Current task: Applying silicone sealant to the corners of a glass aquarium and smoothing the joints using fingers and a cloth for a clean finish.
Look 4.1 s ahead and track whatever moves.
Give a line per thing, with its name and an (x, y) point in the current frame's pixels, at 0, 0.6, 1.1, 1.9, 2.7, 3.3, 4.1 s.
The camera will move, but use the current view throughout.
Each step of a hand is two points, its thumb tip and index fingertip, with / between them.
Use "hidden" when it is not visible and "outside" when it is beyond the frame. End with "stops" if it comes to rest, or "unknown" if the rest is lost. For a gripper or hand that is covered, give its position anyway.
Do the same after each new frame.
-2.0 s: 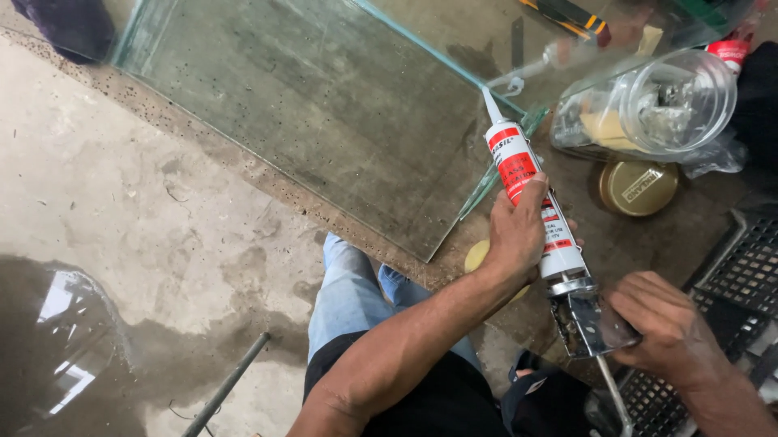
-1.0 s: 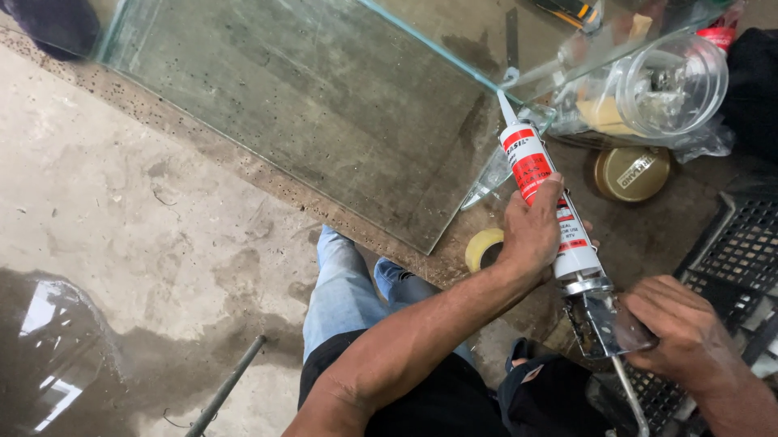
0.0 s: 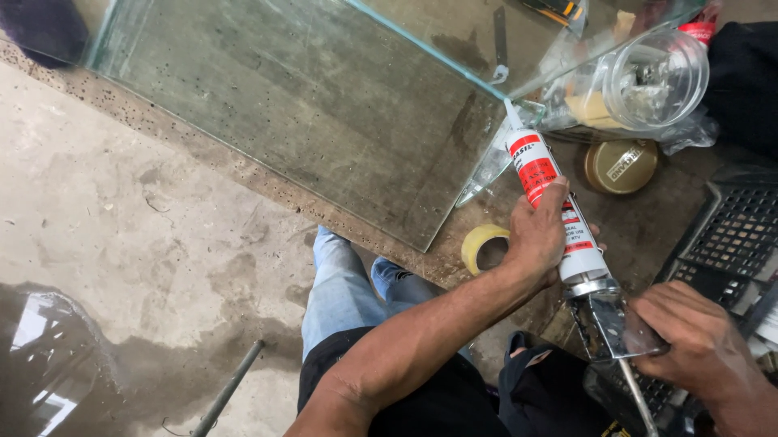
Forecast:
caulking gun with red and white silicone tube: (574, 240) (560, 273) (625, 380) (142, 287) (120, 289) (10, 293) outside
small glass offcut: (491, 161) (491, 161) (491, 161) (508, 162) (577, 263) (595, 278) hidden
left hand: (563, 177)/(560, 202) (564, 206)/(563, 231) (705, 374)/(713, 312) (162, 303)/(169, 248) (158, 298)/(139, 254) (67, 298)/(39, 249) outside
right hand: (631, 317)/(630, 316) (620, 379)/(617, 373) (523, 418)/(556, 401) (513, 164)/(509, 174) (574, 269)/(571, 266) (567, 328)/(596, 331) (258, 297)/(274, 291)

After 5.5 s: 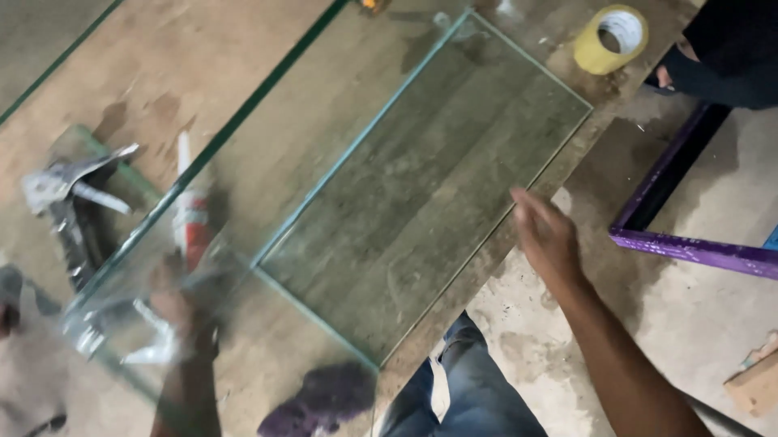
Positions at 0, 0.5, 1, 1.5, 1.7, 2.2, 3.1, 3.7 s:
left hand: (189, 259)/(180, 263) (209, 317)/(186, 314) (223, 280)/(209, 283) (265, 322)/(252, 310) (276, 348)/(265, 337) outside/(312, 419) (288, 430)/(251, 409) (291, 336)/(270, 321)
right hand: (520, 209)/(518, 194) (506, 65)/(504, 47) (499, 35)/(500, 11) (549, 99)/(559, 84) (570, 181)/(583, 153) (528, 260)/(549, 234) (511, 366)/(512, 341) (506, 185)/(516, 157)

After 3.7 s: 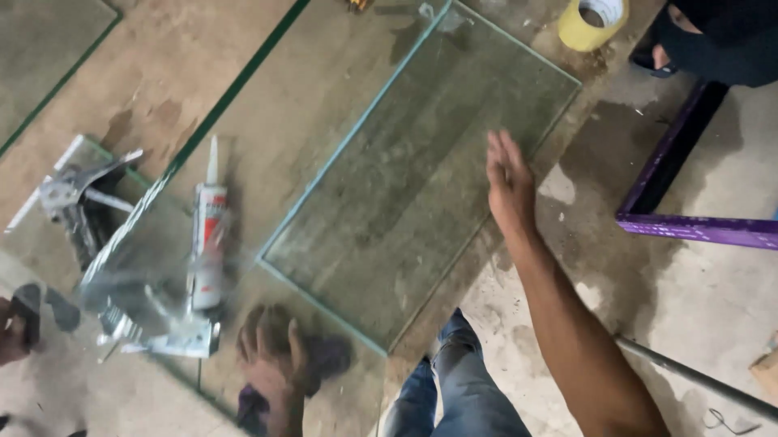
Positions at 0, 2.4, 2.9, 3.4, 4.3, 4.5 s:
right hand: (493, 157)/(503, 131) (490, 60)/(486, 49) (445, 44)/(452, 10) (446, 46)/(450, 13) (422, 86)/(434, 35) (411, 101)/(422, 52)

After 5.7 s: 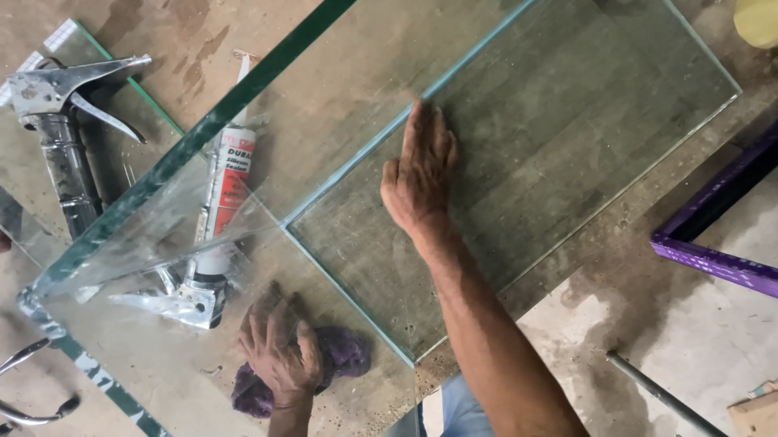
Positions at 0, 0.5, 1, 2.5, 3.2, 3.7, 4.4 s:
left hand: (304, 321)/(293, 294) (303, 325)/(293, 298) (304, 325)/(289, 305) (297, 320)/(298, 306) (248, 430)/(243, 413) (345, 385)/(301, 383) (355, 367)/(303, 382)
right hand: (398, 163)/(422, 105) (363, 202)/(377, 145) (343, 229)/(348, 173) (637, 326)/(595, 292) (664, 224)/(659, 210) (430, 184)/(376, 213) (328, 236)/(309, 243)

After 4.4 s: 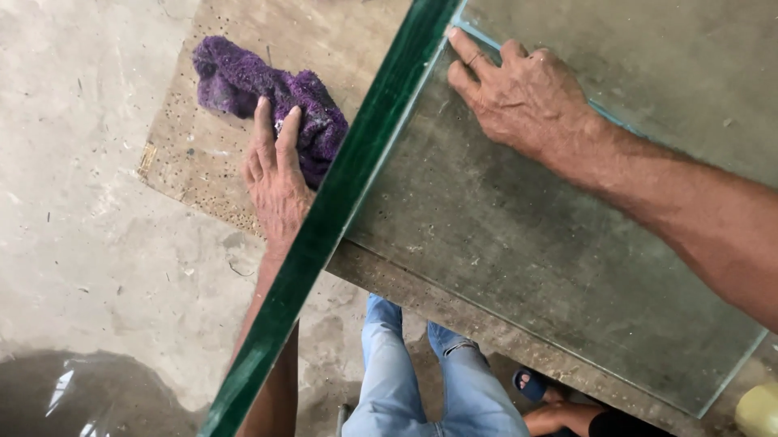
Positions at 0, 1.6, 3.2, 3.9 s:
purple cloth: (275, 103) (275, 103) (437, 392) (554, 323)
left hand: (346, 168)/(293, 110) (345, 167)/(298, 115) outside/(492, 399) (585, 363)/(574, 347)
right hand: (477, 81)/(462, 60) (566, 121)/(549, 113) outside outside/(668, 379)

